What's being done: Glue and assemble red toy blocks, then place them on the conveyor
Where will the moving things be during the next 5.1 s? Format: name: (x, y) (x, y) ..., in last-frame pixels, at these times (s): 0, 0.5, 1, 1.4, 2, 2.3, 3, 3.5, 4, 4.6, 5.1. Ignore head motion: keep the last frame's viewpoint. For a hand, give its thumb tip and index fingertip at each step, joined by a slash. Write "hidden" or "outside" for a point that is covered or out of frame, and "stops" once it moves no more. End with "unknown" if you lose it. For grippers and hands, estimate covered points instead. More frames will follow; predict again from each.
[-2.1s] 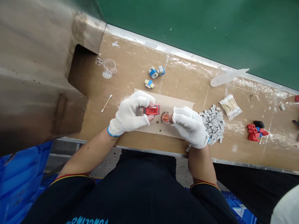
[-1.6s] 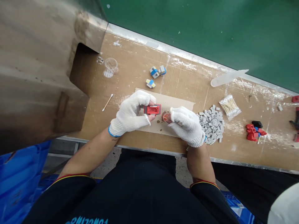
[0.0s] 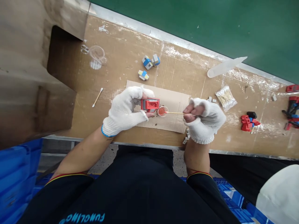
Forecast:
red toy block: (150, 105) (157, 114) (157, 113) (157, 114) (156, 115) (155, 114) (153, 113) (153, 113) (153, 112) (154, 113) (155, 114)
red-tipped cotton swab: (175, 113) (168, 116) (167, 118) (167, 116) (168, 116) (169, 115) (171, 114) (171, 114) (169, 116) (170, 117) (167, 117)
left hand: (155, 115)/(147, 101) (159, 123)/(155, 112) (159, 124)/(156, 112) (159, 125)/(157, 113) (158, 124)/(157, 112) (159, 124)/(155, 111) (157, 120)/(155, 109) (156, 121)/(158, 109) (157, 119)/(156, 110) (158, 121)/(155, 112) (159, 123)/(157, 113)
right hand: (181, 113)/(187, 120) (176, 118)/(180, 123) (172, 117)/(179, 125) (172, 116)/(179, 124) (172, 116)/(179, 126) (173, 115)/(178, 125) (170, 114)/(178, 125) (167, 117)/(179, 124) stops

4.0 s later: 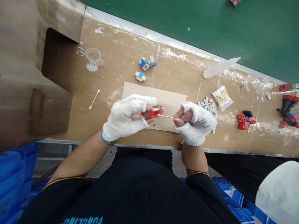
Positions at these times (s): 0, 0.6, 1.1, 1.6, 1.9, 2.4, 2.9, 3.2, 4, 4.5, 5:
red toy block: (151, 113) (152, 114) (153, 115) (152, 115) (152, 114) (152, 113) (146, 107) (146, 109) (145, 105) stops
red-tipped cotton swab: (167, 116) (168, 118) (165, 117) (165, 119) (167, 119) (177, 118) (165, 113) (163, 113) (168, 113) (165, 112) (164, 113)
left hand: (155, 120)/(153, 111) (156, 122)/(153, 113) (156, 124)/(154, 114) (156, 124)/(152, 112) (155, 124)/(152, 113) (154, 122)/(150, 113) (151, 117)/(143, 107) (150, 118)/(141, 109) (148, 114)/(140, 104) stops
right hand: (164, 115)/(178, 125) (166, 118)/(178, 126) (165, 116)/(176, 125) (165, 117)/(177, 126) (166, 117)/(180, 126) (184, 117)/(191, 125) (164, 114)/(169, 118) (163, 114)/(167, 119) (171, 111)/(174, 118) (169, 110)/(170, 115) (167, 110)/(169, 117)

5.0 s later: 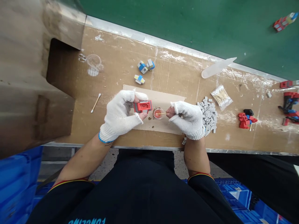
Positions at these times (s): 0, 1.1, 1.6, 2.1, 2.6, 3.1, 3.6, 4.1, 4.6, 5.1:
red toy block: (143, 106) (150, 116) (149, 116) (150, 116) (151, 117) stops
red-tipped cotton swab: (163, 114) (161, 119) (164, 117) (164, 117) (164, 117) (166, 118) (165, 118) (165, 118) (168, 117) (168, 118)
left hand: (146, 114)/(140, 104) (154, 124)/(149, 118) (151, 121)/(151, 115) (153, 122)/(154, 114) (154, 123)/(156, 115) (154, 123)/(154, 115) (155, 123)/(151, 119) stops
right hand: (166, 112)/(168, 118) (155, 120)/(165, 126) (162, 116)/(169, 124) (163, 120)/(170, 124) (162, 122)/(168, 125) (163, 119)/(170, 127) (166, 117)/(169, 127) (164, 118)/(171, 128) (166, 117)/(174, 127) (168, 115)/(175, 127)

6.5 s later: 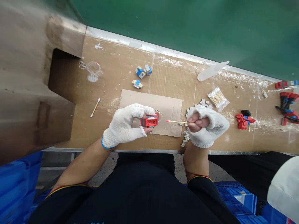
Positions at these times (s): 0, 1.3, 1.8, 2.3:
red toy block: (149, 121) (110, 88) (143, 128) (160, 146)
red-tipped cotton swab: (178, 122) (160, 119) stops
grey, cream and blue toy block: (137, 84) (132, 84) hidden (218, 195)
left hand: (153, 130)/(146, 121) (118, 97)/(106, 86) (149, 140)/(142, 123) (164, 166)/(160, 139)
right hand: (184, 121)/(189, 128) (139, 89)/(139, 89) (226, 198)/(238, 170) (198, 179)/(213, 165)

